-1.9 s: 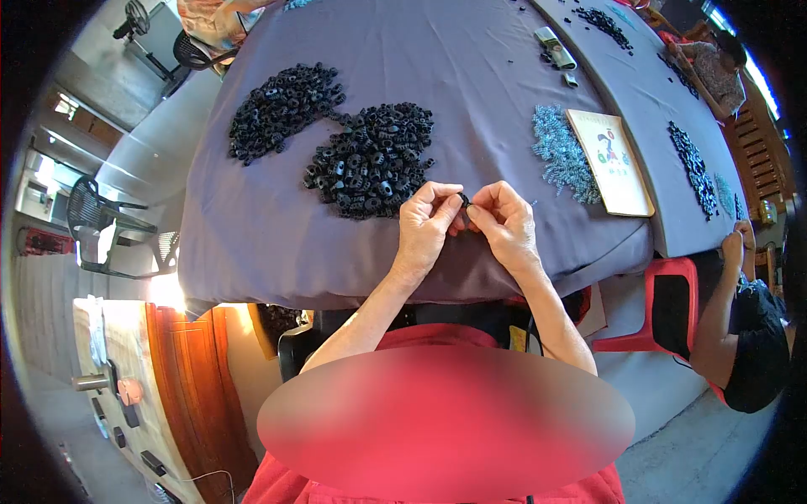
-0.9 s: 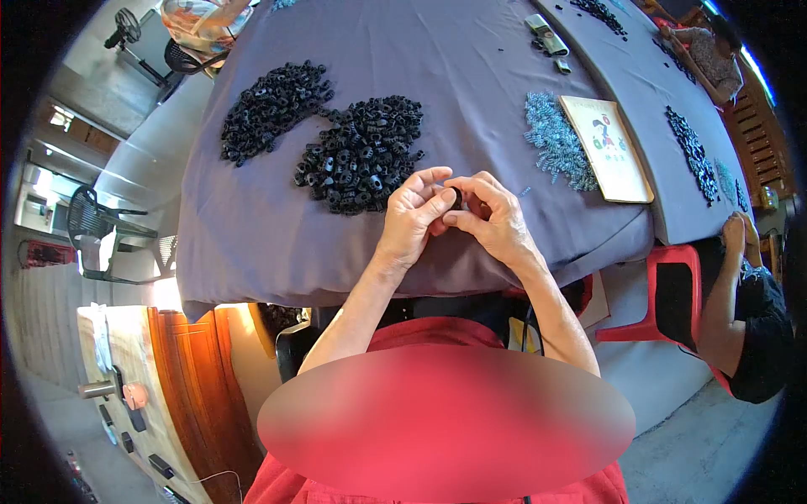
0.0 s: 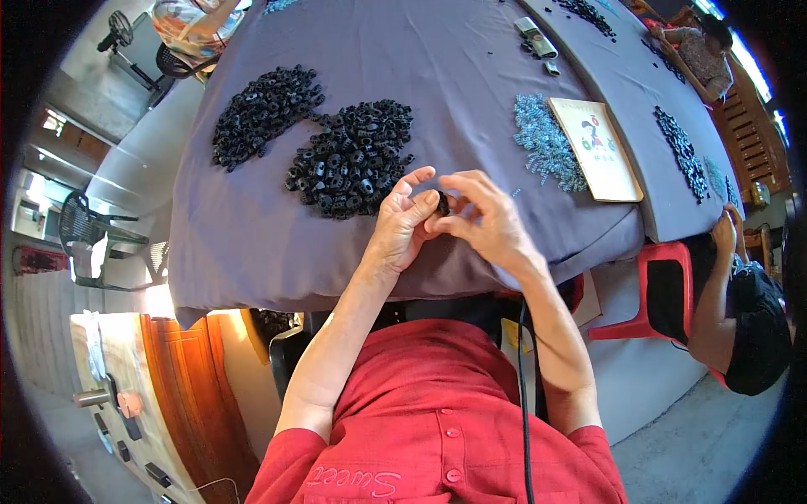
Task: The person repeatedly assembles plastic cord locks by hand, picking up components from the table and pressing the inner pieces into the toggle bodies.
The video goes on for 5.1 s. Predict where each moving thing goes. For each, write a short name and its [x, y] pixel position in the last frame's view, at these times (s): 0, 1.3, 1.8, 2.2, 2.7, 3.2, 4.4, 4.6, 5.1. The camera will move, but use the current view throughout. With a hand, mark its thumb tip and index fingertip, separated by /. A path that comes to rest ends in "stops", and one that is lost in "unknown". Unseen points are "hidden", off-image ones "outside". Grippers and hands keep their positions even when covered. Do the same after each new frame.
black cord lock body: [441, 203] [284, 219] stops
small metal spring: [516, 192] [476, 186] [469, 187] [474, 181] [457, 193] hidden hidden hidden hidden
left hand: [434, 189]/[429, 172] [386, 187]/[377, 174] [394, 173]/[389, 171] [442, 186]/[446, 177] [450, 198]/[454, 187] [443, 192]/[445, 184] [440, 182]/[442, 175] [443, 184]/[448, 177] [448, 189]/[453, 182]
right hand: [445, 216]/[445, 182] [482, 186]/[489, 185] [473, 187]/[473, 188] [480, 183]/[476, 178] [467, 191]/[464, 186] [459, 184]/[453, 175] [469, 192]/[467, 188] [466, 196]/[464, 190] [460, 198]/[470, 197]

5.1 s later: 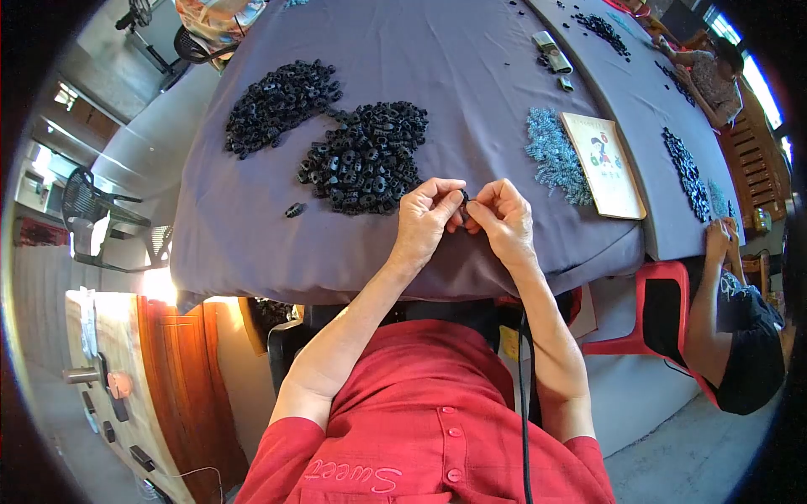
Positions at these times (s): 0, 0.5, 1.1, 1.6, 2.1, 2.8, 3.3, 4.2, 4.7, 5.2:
black cord lock body: [463, 195] [462, 197] [467, 204] [463, 202] [457, 203] [462, 208] [387, 204] [283, 204] stops
left hand: [460, 193]/[465, 187] [460, 195]/[462, 187] [466, 198]/[467, 180] [456, 194]/[459, 176] [452, 188]/[459, 188] [456, 194]/[462, 190] [308, 200]/[304, 189] [387, 188]/[375, 179] [392, 182]/[386, 174] [456, 206]/[460, 196]
right hand: [470, 203]/[481, 202] [468, 205]/[475, 199] [460, 221]/[463, 191] [452, 213]/[457, 192] [548, 191]/[555, 191] [543, 197]/[542, 188] [507, 193]/[509, 186] [504, 195]/[506, 192] [504, 195]/[506, 191] [491, 197]/[481, 185]

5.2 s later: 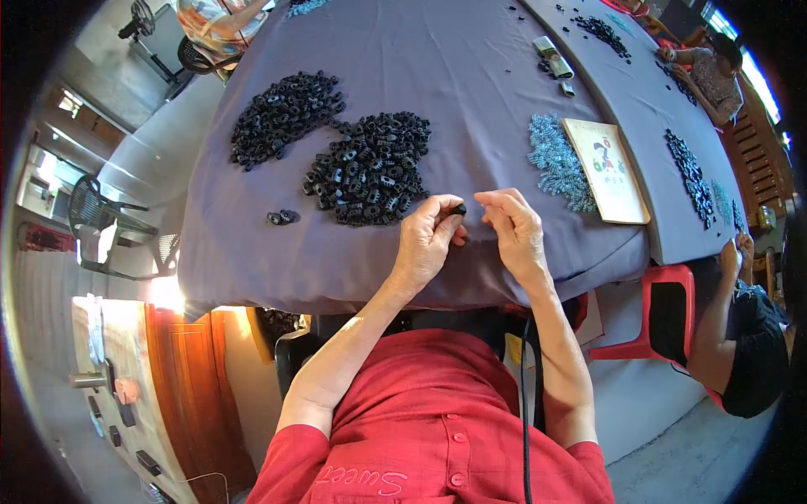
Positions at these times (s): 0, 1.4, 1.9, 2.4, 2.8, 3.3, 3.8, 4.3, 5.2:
black cord lock body: [458, 209] [455, 218] [399, 214] [431, 203] [459, 203] [465, 208] [464, 206] [461, 204] [455, 211]
black cord lock plunger: hidden hidden [421, 195] [447, 203] [468, 211] [471, 212] [469, 212] hidden hidden
left hand: [459, 216]/[463, 207] [449, 214]/[453, 213] [389, 204]/[393, 203] [427, 195]/[428, 192] [454, 196]/[454, 193] [461, 202]/[461, 197] [459, 201]/[458, 197] [452, 198]/[453, 195] [452, 204]/[447, 193]
right hand: [494, 207]/[483, 195] [465, 224]/[468, 216] [430, 200]/[434, 186] [458, 197]/[464, 202] [477, 210]/[471, 205] [476, 215]/[481, 212] [475, 211]/[474, 209] [468, 212]/[470, 221] [463, 221]/[469, 223]

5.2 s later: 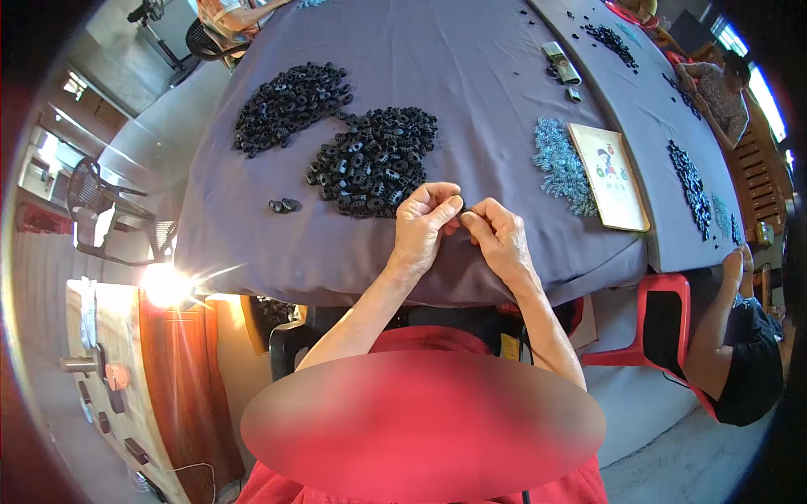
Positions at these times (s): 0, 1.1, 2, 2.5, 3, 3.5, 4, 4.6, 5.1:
black cord lock body: [460, 207] [471, 216] [468, 219] [395, 209] [332, 202] [283, 198] stops
small metal spring: hidden hidden [537, 199] hidden hidden hidden hidden [475, 210] [470, 212]
left hand: [457, 200]/[453, 189] [458, 212]/[465, 192] [459, 203]/[470, 203] [432, 213]/[433, 204] [288, 208]/[289, 198] [401, 202]/[393, 186] [402, 195]/[408, 181] [458, 199]/[458, 188] [461, 207]/[461, 199]
right hand: [466, 218]/[473, 220] [454, 231]/[459, 210] [543, 206]/[544, 199] [528, 202]/[527, 197] [500, 204]/[501, 200] [500, 204]/[500, 201] [500, 204]/[501, 201] [484, 212]/[488, 204] [476, 215]/[480, 209]

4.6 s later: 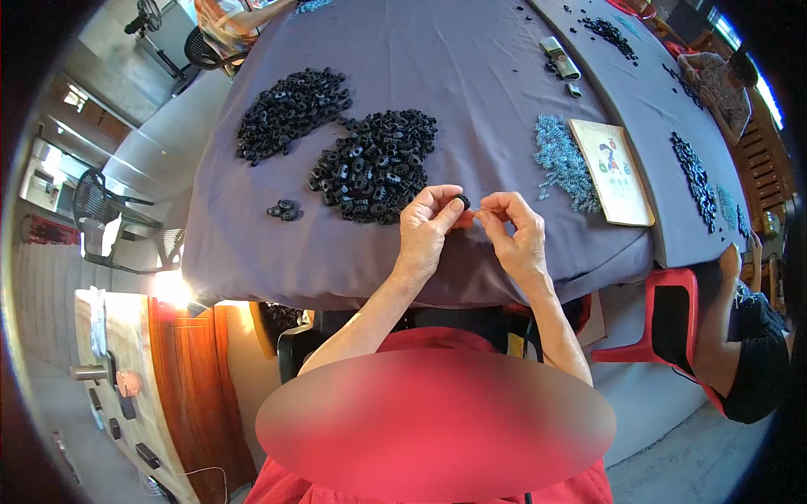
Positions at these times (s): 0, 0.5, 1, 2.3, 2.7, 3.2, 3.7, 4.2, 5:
black cord lock body: [463, 202] [465, 209] [466, 224] [463, 200] stops
left hand: [458, 201]/[458, 190] [462, 209]/[462, 201] [458, 226]/[460, 221] [458, 194]/[460, 190] [460, 196]/[463, 192] [461, 197]/[463, 194] [460, 196]/[461, 194] stops
right hand: [485, 213]/[489, 205] [477, 216]/[481, 211] [470, 211]/[472, 202] [480, 213]/[482, 211] [478, 212]/[481, 211] [476, 212]/[479, 215] [471, 212]/[475, 217] [470, 216]/[471, 217] [478, 212]/[476, 203]

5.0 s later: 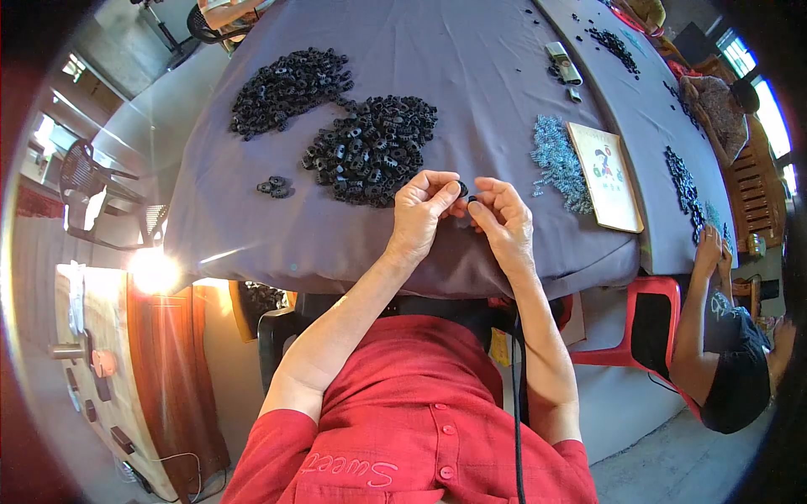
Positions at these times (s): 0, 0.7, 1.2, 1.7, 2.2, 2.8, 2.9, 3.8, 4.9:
black cord lock body: [462, 189] [462, 191] [465, 193] [467, 199] [469, 208] [469, 203] [468, 203] [464, 201] [281, 182]
left hand: [454, 185]/[455, 179] [455, 186]/[456, 179] [460, 188]/[460, 185] [465, 198]/[464, 191] [466, 200]/[461, 182] [462, 195]/[469, 176] [462, 195]/[466, 175] [458, 187]/[465, 188] [301, 174]/[296, 166]
right hand: [475, 202]/[474, 193] [473, 201]/[473, 199] [472, 201]/[475, 203] [473, 205]/[478, 209] [464, 225]/[469, 196] [457, 218]/[466, 198] [456, 218]/[466, 196] [544, 195]/[545, 189] [525, 199]/[526, 193]

